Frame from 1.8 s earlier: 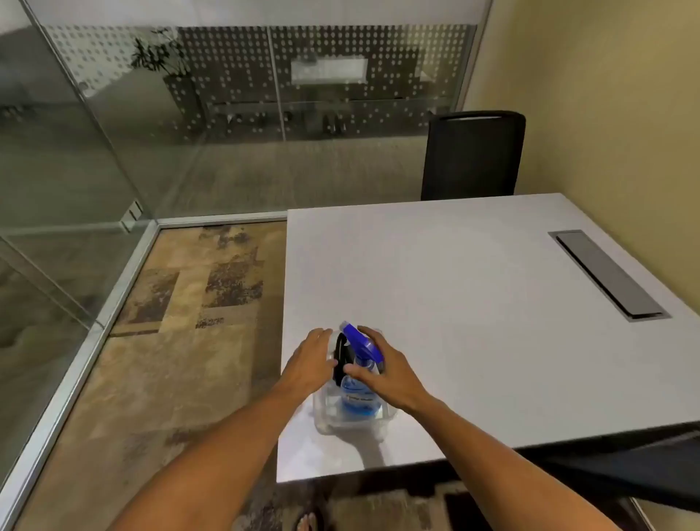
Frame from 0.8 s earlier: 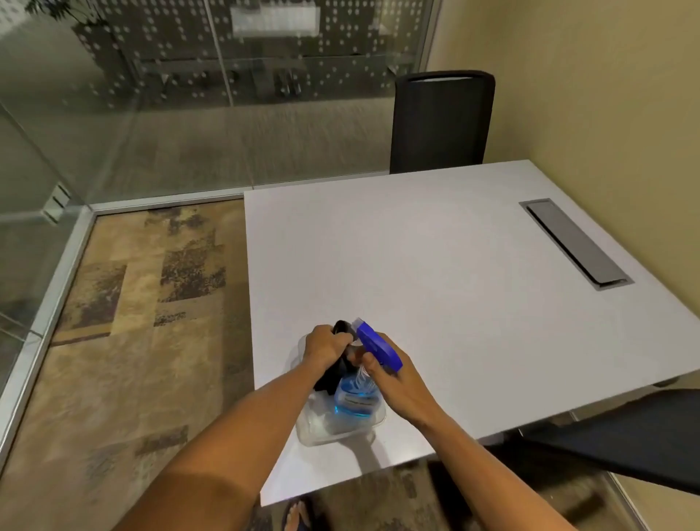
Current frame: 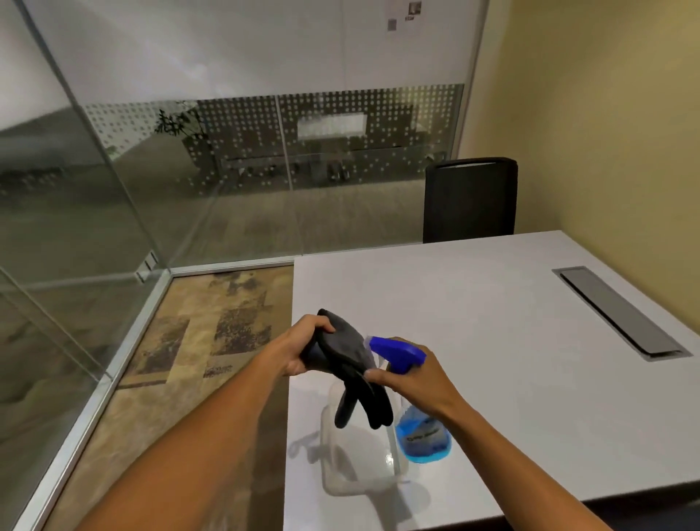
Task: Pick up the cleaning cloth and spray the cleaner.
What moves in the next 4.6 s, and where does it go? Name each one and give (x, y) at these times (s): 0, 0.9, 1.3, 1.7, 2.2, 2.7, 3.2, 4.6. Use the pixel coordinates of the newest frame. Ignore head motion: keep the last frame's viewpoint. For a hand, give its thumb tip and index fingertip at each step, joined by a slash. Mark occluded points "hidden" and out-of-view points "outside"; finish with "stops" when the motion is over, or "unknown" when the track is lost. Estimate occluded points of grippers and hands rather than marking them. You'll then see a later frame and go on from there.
dark grey and green cleaning cloth: (350, 363) (362, 356) (347, 356) (336, 354) (347, 348) (343, 335) stops
blue spray cleaner bottle: (417, 411) (420, 408) (444, 410) (455, 439) (443, 454) (448, 444) (464, 441) (458, 453)
left hand: (335, 333)/(340, 341) (344, 332)/(344, 325) (337, 309)/(343, 325) (328, 310)/(334, 320) (328, 290)/(336, 306) (321, 278)/(337, 291) (315, 276)/(333, 290) (315, 273)/(335, 287)
right hand: (364, 372)/(371, 352) (405, 330)/(410, 338) (423, 337)/(422, 327) (422, 328)/(410, 338) (421, 331)/(401, 356) (427, 318)/(412, 348) (450, 318)/(435, 348) (416, 326)/(407, 360)

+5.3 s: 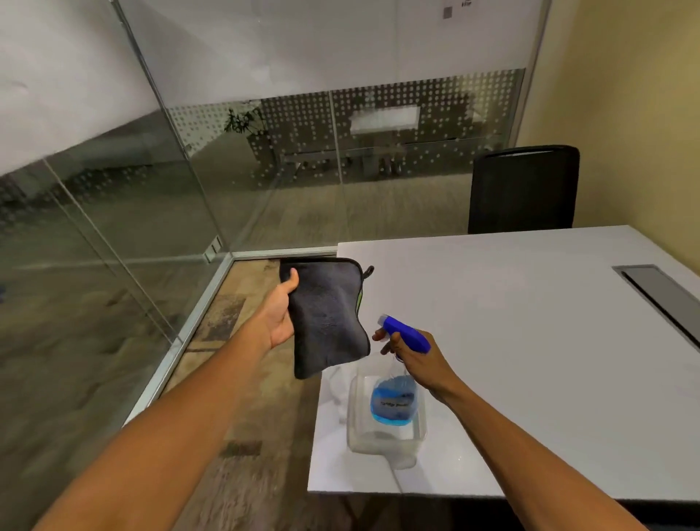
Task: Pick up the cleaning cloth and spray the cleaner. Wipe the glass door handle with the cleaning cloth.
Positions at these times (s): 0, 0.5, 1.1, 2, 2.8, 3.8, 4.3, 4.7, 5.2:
dark grey and green cleaning cloth: (326, 315) (284, 341) (238, 349) outside outside outside outside outside outside
blue spray cleaner bottle: (397, 381) (393, 405) (375, 419) hidden hidden hidden hidden hidden hidden
left hand: (300, 270)/(321, 282) (252, 298)/(271, 307) (197, 304)/(228, 312) outside outside outside outside outside outside
right hand: (389, 333)/(378, 333) (374, 378)/(369, 364) (391, 334)/(410, 307) outside outside outside outside outside outside

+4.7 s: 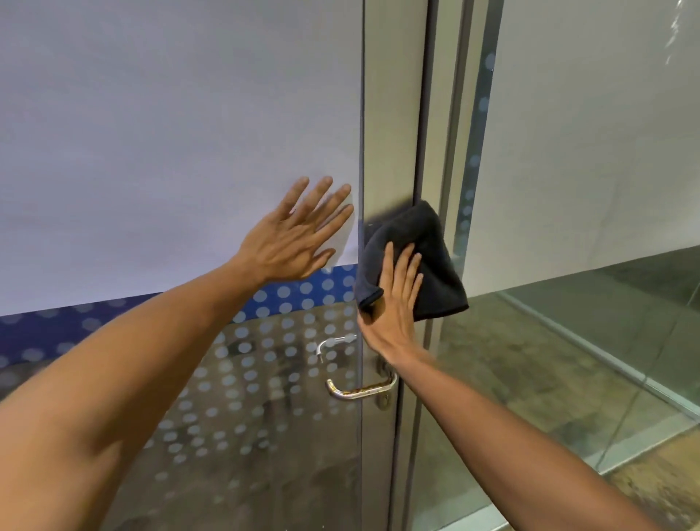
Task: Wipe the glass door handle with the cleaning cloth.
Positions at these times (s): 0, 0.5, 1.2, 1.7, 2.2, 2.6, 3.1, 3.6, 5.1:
dark grey and green cleaning cloth: (413, 263) (405, 298) (406, 302) (405, 268) (411, 332) (411, 376) (399, 385) (364, 411) (362, 401)
right hand: (351, 294)/(393, 248) (353, 345)/(376, 287) (367, 339)/(379, 286) (360, 281)/(376, 237) (386, 360)/(372, 309) (388, 397)/(378, 355) (387, 394)/(374, 372) (328, 389)/(361, 393) (370, 402)/(391, 370)

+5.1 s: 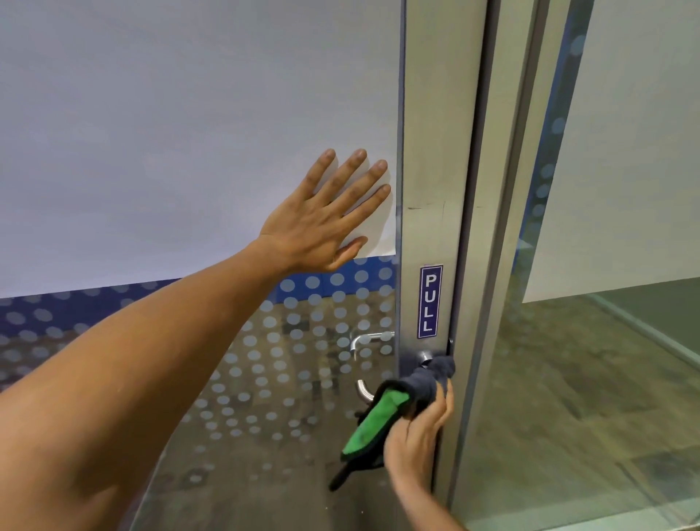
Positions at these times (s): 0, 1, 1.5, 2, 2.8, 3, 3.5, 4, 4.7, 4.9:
dark grey and green cleaning cloth: (396, 409) (429, 348) (421, 380) (474, 394) (384, 399) (384, 388) (306, 424) (418, 379) (433, 234) (441, 252)
right hand: (405, 412)/(431, 378) (436, 345)/(474, 343) (422, 371)/(432, 342) (475, 355)/(473, 336) (416, 378)/(447, 382) (417, 382)/(433, 392) (333, 399)/(332, 410) (445, 356)/(469, 363) (425, 235)/(441, 198) (432, 257)/(425, 213)

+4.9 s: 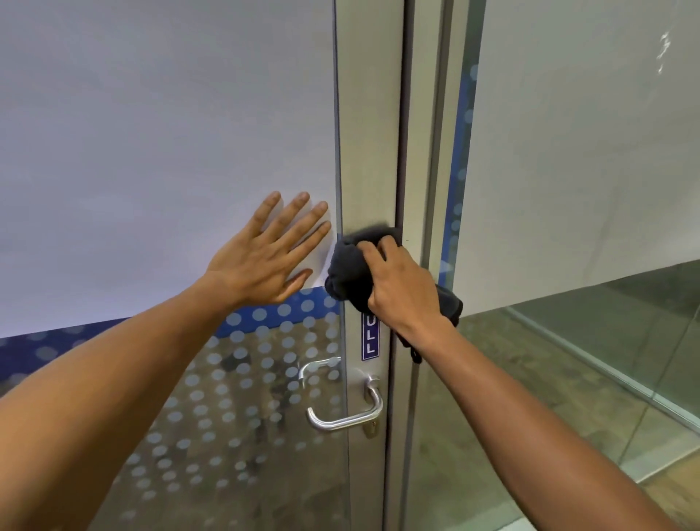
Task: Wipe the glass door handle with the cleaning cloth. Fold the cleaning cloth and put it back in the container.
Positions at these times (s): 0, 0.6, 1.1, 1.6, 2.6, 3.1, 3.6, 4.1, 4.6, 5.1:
dark grey and green cleaning cloth: (377, 279) (416, 424) (428, 511) outside hidden hidden hidden hidden hidden hidden
left hand: (312, 269)/(327, 215) (313, 268)/(322, 216) (358, 432)/(354, 410) outside unknown
right hand: (370, 284)/(362, 246) (399, 388)/(389, 359) (438, 465)/(428, 436) outside unknown

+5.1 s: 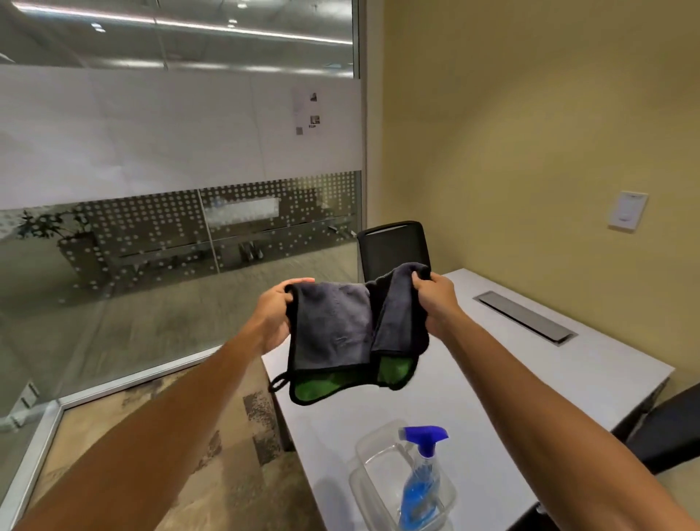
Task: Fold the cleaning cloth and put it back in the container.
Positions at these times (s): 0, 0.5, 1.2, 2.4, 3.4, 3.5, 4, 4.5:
dark grey and green cleaning cloth: (355, 332) (359, 329) (358, 313) (338, 321) (361, 307) (361, 310) (364, 324) (363, 315)
left hand: (293, 308)/(314, 288) (272, 297)/(294, 277) (282, 282)/(304, 270) (318, 269)/(331, 263) (327, 303)/(328, 291) (327, 301)/(322, 295) (339, 325)/(332, 287) (339, 301)/(340, 301)
right hand: (408, 275)/(403, 277) (421, 280)/(412, 264) (411, 268)/(416, 258) (385, 285)/(404, 282) (379, 294)/(373, 281) (380, 298)/(376, 281) (393, 318)/(384, 284) (389, 289)/(389, 287)

